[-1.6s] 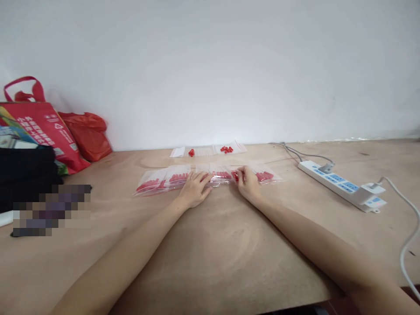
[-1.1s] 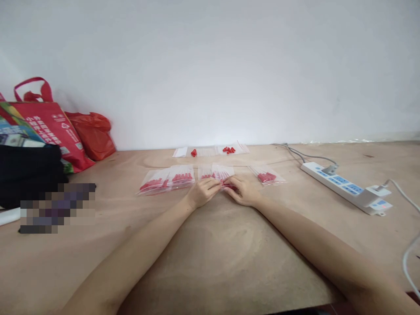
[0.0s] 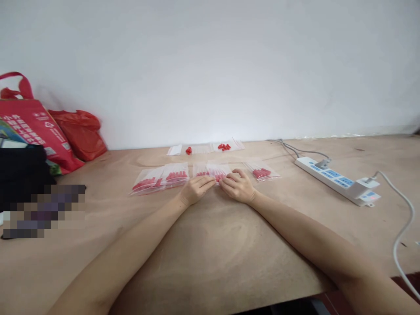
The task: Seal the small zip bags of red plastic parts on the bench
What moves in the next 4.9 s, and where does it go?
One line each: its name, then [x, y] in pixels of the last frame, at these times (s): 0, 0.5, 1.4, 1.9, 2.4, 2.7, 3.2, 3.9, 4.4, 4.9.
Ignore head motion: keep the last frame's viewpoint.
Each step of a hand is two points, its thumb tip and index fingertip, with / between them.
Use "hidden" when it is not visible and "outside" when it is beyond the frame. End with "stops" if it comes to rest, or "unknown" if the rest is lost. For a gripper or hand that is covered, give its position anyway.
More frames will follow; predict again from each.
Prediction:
zip bag of red parts: [219, 174] [219, 171] [219, 171] [220, 172] [221, 172] [230, 170] [240, 169] stops
zip bag of red parts: [262, 172] [262, 172] [262, 172] [262, 172] [262, 172] [262, 172] [261, 171] [266, 164] [215, 170] [212, 171]
left hand: [211, 185]/[218, 183] [211, 182]/[216, 179] [212, 184]/[218, 184] [209, 182]/[216, 182] [210, 180]/[214, 181] [217, 183]/[214, 166] [216, 184]/[219, 177] [214, 182]/[216, 173] [209, 181]/[213, 175] [207, 180]/[211, 178]
right hand: [223, 184]/[220, 185] [220, 182]/[217, 183] [221, 185]/[220, 186] [234, 180]/[231, 181] [233, 183]/[234, 179] [234, 176]/[229, 170] [258, 167]/[261, 166] [267, 163]/[269, 164] [218, 167]/[221, 169] [216, 183]/[217, 174]

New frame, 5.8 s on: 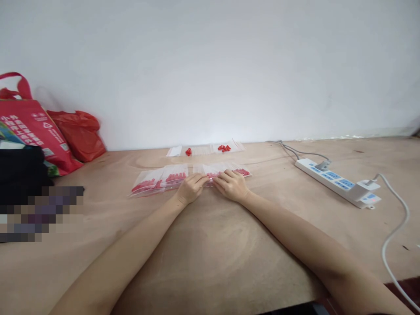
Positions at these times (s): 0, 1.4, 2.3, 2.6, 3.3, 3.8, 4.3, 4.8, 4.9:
zip bag of red parts: [213, 173] [225, 172] [225, 170] [225, 171] [252, 171] stops
zip bag of red parts: [176, 176] [176, 176] [175, 174] [176, 168] [209, 173] stops
left hand: [207, 182]/[211, 181] [207, 178]/[208, 175] [173, 178]/[176, 176] [170, 168]/[171, 170] [209, 177]/[212, 176] [204, 178]/[208, 175] [201, 179]/[206, 178] [213, 180]/[218, 177] [213, 181]/[217, 178]
right hand: [215, 182]/[215, 181] [239, 175]/[241, 174] [227, 182]/[225, 179] [230, 178]/[224, 170] [226, 181]/[226, 172] [227, 175]/[224, 177] [230, 174]/[228, 178] [221, 178]/[221, 180] [220, 179]/[220, 180]

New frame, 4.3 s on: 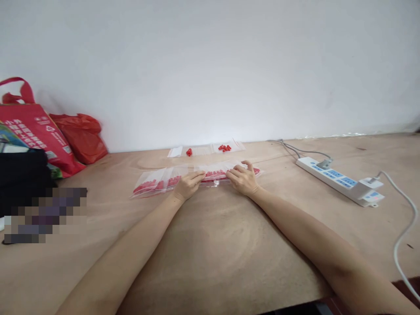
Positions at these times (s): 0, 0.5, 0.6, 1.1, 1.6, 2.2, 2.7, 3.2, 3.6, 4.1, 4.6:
zip bag of red parts: [147, 184] [147, 184] [147, 184] [147, 184] [147, 184] [147, 184] [149, 184] [155, 167] [212, 173] stops
left hand: [202, 179]/[207, 178] [214, 180]/[219, 177] [214, 181]/[218, 178] [213, 178]/[214, 177] [204, 176]/[206, 174] [204, 181]/[199, 179] [155, 190]/[154, 181] [150, 166]/[151, 162] [216, 175]/[218, 170] [202, 180]/[207, 177] [202, 178]/[206, 177]
right hand: [231, 173]/[229, 177] [222, 178]/[223, 180] [221, 178]/[221, 180] [222, 177]/[221, 179] [229, 174]/[225, 176] [234, 173]/[231, 176] [219, 183]/[217, 177] [221, 179]/[216, 173] [224, 175]/[221, 171] [229, 174]/[226, 175] [230, 174]/[226, 176]

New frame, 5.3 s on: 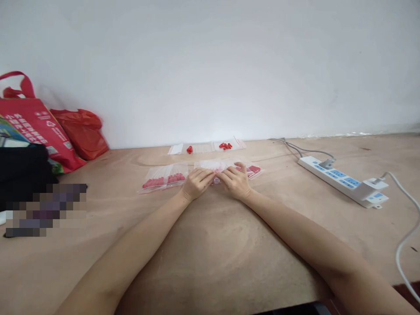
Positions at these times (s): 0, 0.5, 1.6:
left hand: [213, 179]/[217, 176] [208, 175]/[210, 174] [183, 184]/[181, 176]
right hand: [220, 176]/[217, 176] [222, 173]/[220, 176] [229, 175]/[220, 170]

